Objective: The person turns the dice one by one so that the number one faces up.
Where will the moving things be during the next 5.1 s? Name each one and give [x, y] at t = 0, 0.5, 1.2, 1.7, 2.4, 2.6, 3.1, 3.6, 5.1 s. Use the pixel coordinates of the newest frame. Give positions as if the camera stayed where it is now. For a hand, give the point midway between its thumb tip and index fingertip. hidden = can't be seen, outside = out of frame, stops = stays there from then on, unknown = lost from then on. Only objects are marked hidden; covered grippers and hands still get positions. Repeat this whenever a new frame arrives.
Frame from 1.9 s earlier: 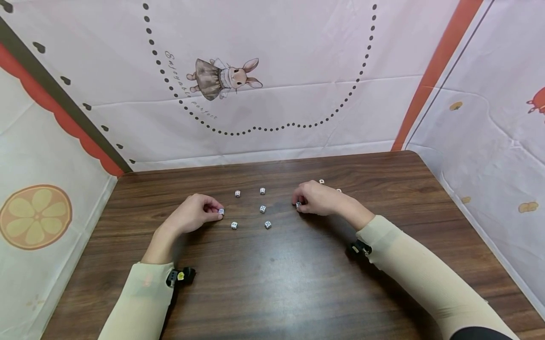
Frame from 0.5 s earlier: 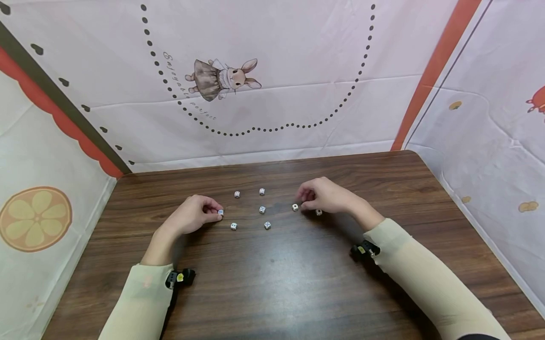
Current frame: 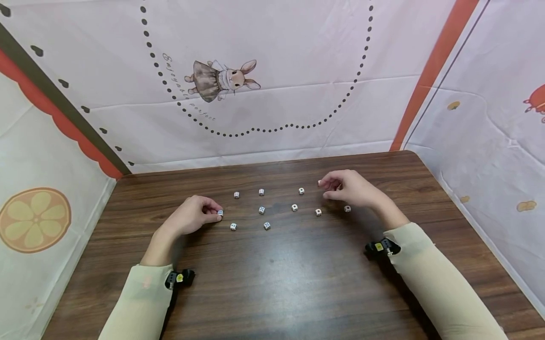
right hand: [320, 191] [337, 189] [335, 193] stops

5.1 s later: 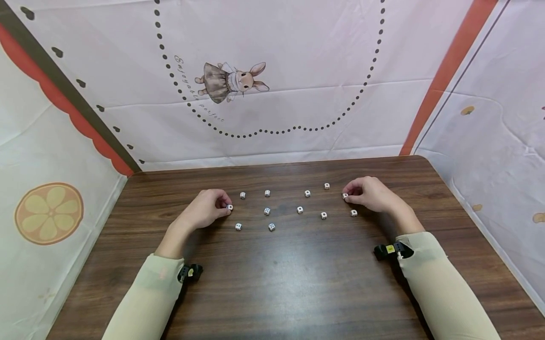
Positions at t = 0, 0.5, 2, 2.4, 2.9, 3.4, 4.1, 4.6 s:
left hand: [226, 210] [223, 212] [237, 194] stops

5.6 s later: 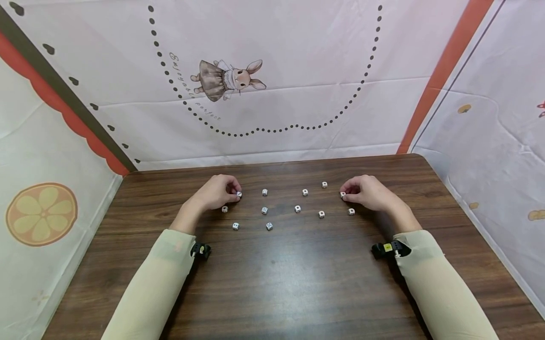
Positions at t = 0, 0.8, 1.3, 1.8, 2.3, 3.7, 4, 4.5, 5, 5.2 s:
left hand: [235, 196] [232, 197] [234, 197] [236, 197] [236, 197] [233, 196] [230, 193] [225, 218] [232, 228] [233, 228]

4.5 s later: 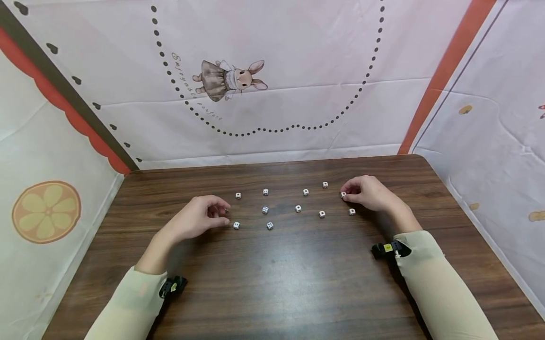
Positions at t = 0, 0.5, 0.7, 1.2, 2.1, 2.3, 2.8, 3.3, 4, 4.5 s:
left hand: [225, 217] [232, 227] [234, 228] [235, 226] [234, 225] [235, 225] [237, 224] [233, 225] stops

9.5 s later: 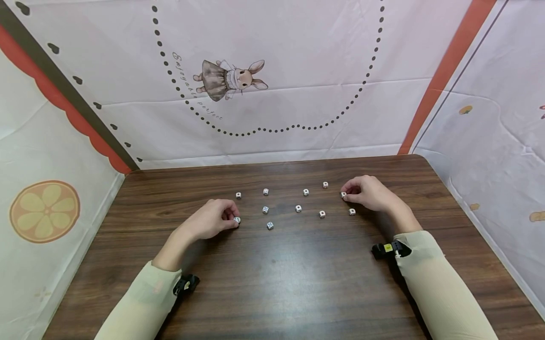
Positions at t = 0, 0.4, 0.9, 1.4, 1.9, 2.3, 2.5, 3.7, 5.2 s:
left hand: [234, 223] [233, 224] [232, 223] [234, 223] [234, 224] [233, 223] [232, 222] [229, 225] [263, 190]

